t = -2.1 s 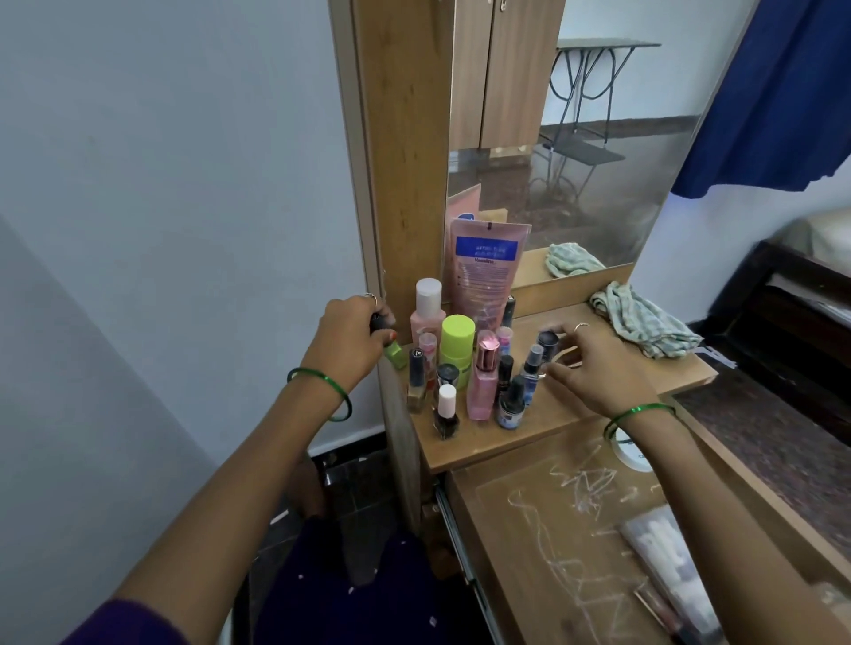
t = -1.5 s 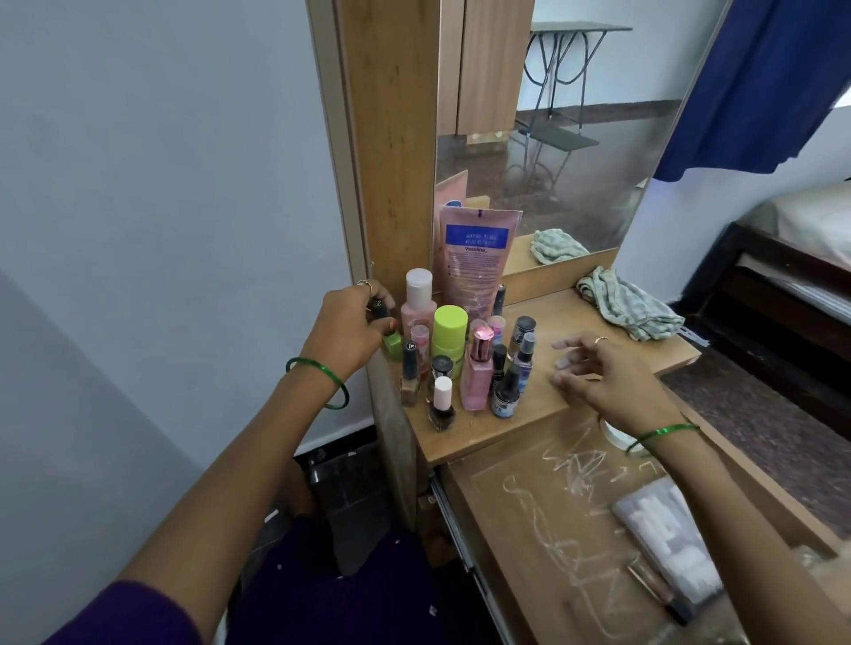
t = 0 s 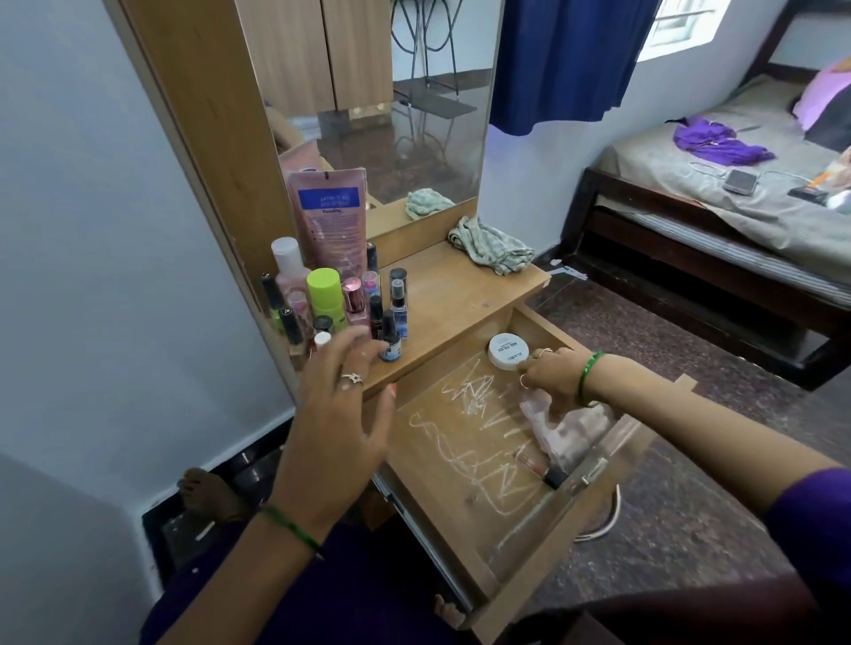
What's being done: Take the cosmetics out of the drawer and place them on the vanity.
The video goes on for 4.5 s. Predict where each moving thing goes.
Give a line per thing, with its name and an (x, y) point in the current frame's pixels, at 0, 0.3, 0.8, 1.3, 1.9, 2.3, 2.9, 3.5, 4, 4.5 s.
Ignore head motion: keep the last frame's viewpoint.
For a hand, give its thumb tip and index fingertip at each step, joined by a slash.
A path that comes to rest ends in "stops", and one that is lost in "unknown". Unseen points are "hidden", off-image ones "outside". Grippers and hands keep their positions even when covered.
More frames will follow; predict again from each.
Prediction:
clear flat plastic box: (565, 428) (564, 388) (474, 281) (432, 270) stops
round white tub: (508, 351) (508, 351) (508, 351) (508, 351) (507, 350) (500, 366) (467, 339) (427, 324) stops
peach lip gloss with black cap: (541, 467) (541, 467) (541, 467) (541, 467) (541, 467) (541, 467) (541, 467) (541, 467) (546, 475) (516, 378)
left hand: (391, 387)/(388, 346) (462, 424)/(454, 406) (489, 471)/(477, 427) (477, 462)/(479, 441) (491, 460)/(480, 445) (481, 449)/(477, 446) (452, 468)/(465, 457) (453, 468)/(468, 459) stops
right hand: (547, 421)/(527, 389) (550, 367)/(561, 346) (501, 261)/(509, 260) (471, 278)/(482, 269) (505, 358)/(523, 344) (486, 375)/(518, 337) (459, 367)/(463, 324) (459, 347)/(467, 315) (541, 462)/(544, 449) (498, 388)/(512, 375)

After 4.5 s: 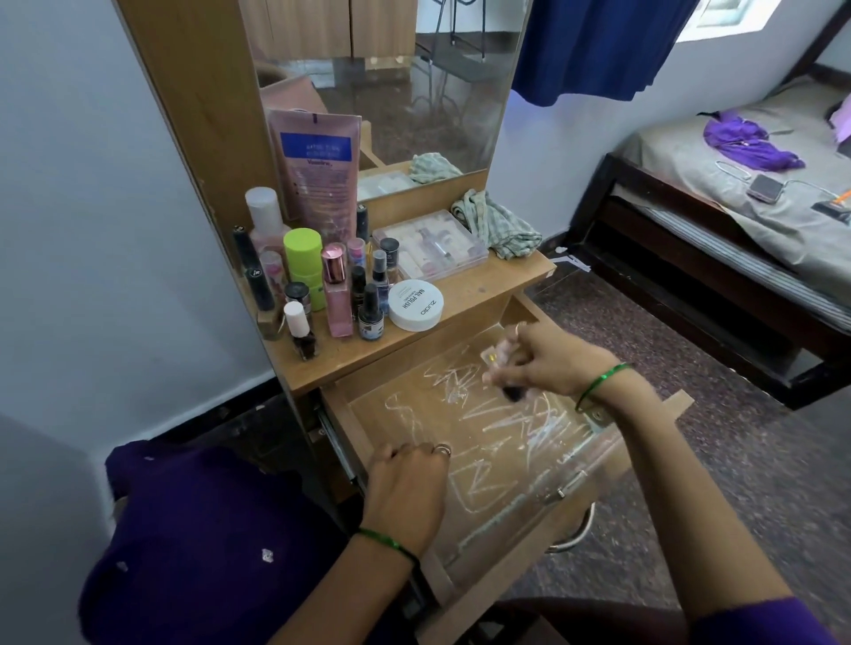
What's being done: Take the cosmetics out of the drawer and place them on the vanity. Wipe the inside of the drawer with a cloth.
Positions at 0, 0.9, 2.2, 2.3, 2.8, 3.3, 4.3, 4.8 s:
peach lip gloss with black cap: (504, 375) (450, 269) (434, 269) stops
green striped cloth: (497, 226) (497, 226) (497, 226) (497, 226) (497, 226) (483, 217) (499, 349) (491, 350)
left hand: (430, 460)/(446, 455) (426, 460)/(442, 455) (428, 465)/(443, 462) (429, 465)/(443, 460) (431, 466)/(445, 465) (454, 453)/(451, 461) (432, 447)/(428, 417) (365, 428)/(323, 401)
right hand: (482, 384)/(499, 372) (451, 278)/(455, 270) (434, 275)/(440, 269) (433, 276)/(446, 273) (471, 272)/(461, 269) (472, 218)/(483, 200) (504, 363)/(502, 337) (494, 367)/(493, 333)

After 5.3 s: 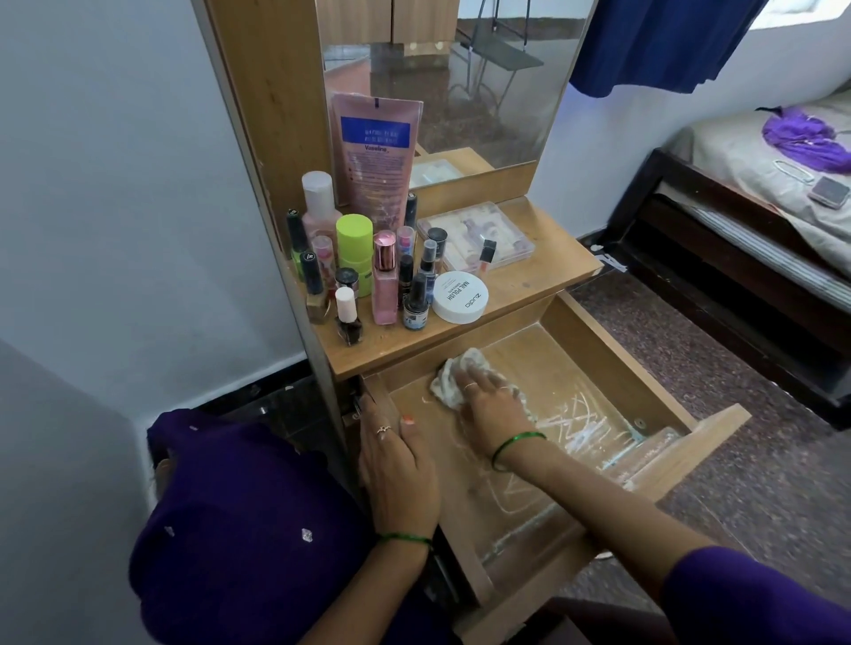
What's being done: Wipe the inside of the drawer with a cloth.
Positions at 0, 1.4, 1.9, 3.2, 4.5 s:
green striped cloth: (461, 379) (433, 426) (568, 391) (536, 465) (412, 395)
right hand: (464, 404)/(454, 361) (450, 450)/(421, 425) (572, 403)/(567, 376) (522, 448)/(528, 410) (414, 416)/(406, 395)

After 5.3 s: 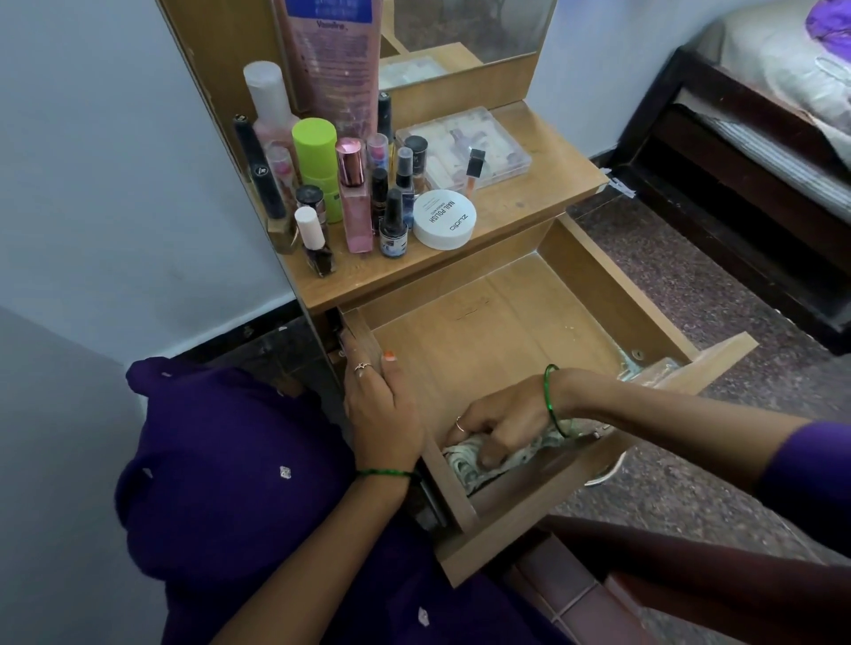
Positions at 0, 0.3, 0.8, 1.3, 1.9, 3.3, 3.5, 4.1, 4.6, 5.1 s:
green striped cloth: (485, 459) (562, 406) (510, 442) (502, 437) (541, 393) (445, 342) (447, 384) (502, 410) (492, 419) (502, 405)
right hand: (479, 471)/(474, 468) (539, 415)/(550, 407) (476, 442)/(478, 439) (466, 455)/(451, 436) (514, 397)/(501, 390) (436, 302)/(432, 313) (406, 356)/(418, 343) (492, 410)/(480, 401) (462, 414)/(450, 401) (489, 399)/(473, 394)

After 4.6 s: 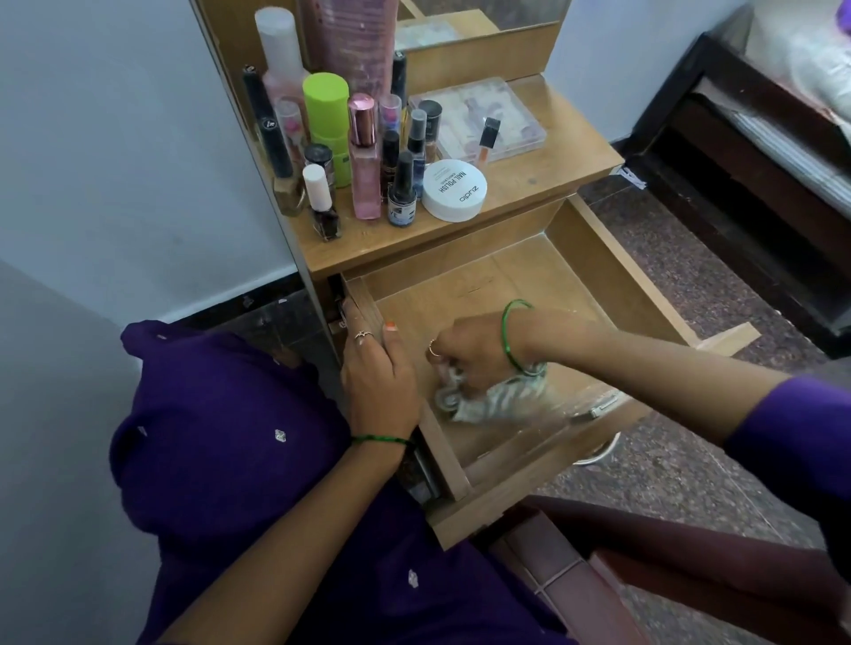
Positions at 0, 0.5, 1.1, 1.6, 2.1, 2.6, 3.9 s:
green striped cloth: (489, 395) (500, 382) (540, 403) (574, 377) (610, 347) (644, 322) (534, 241)
right hand: (460, 388)/(448, 376) (488, 375)/(472, 370) (536, 400)/(514, 397) (575, 373)/(560, 369) (598, 333)/(580, 324) (599, 337)/(590, 322) (546, 239)/(545, 228)

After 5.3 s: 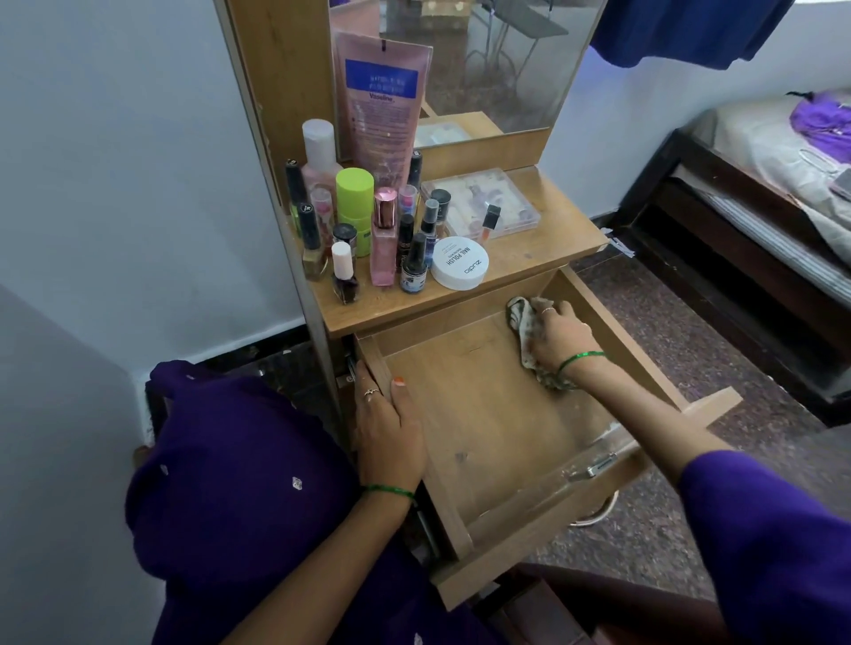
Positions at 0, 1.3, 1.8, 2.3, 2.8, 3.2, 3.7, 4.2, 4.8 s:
green striped cloth: (532, 340) (462, 409) (560, 334) (575, 383) (525, 342) (569, 311) (589, 357) (572, 381) (425, 362)
left hand: (396, 376)/(367, 348) (397, 376)/(369, 349) (397, 378)/(369, 348) (398, 377)/(370, 350) (400, 377)/(367, 350) (400, 379)/(369, 350) (401, 379)/(371, 351) (401, 378)/(373, 351) (368, 376)/(368, 355)
right hand: (537, 336)/(540, 313) (467, 403)/(452, 363) (557, 332)/(556, 297) (568, 375)/(570, 345) (530, 355)/(527, 313) (568, 316)/(574, 284) (590, 367)/(584, 334) (588, 395)/(570, 347) (431, 380)/(437, 347)

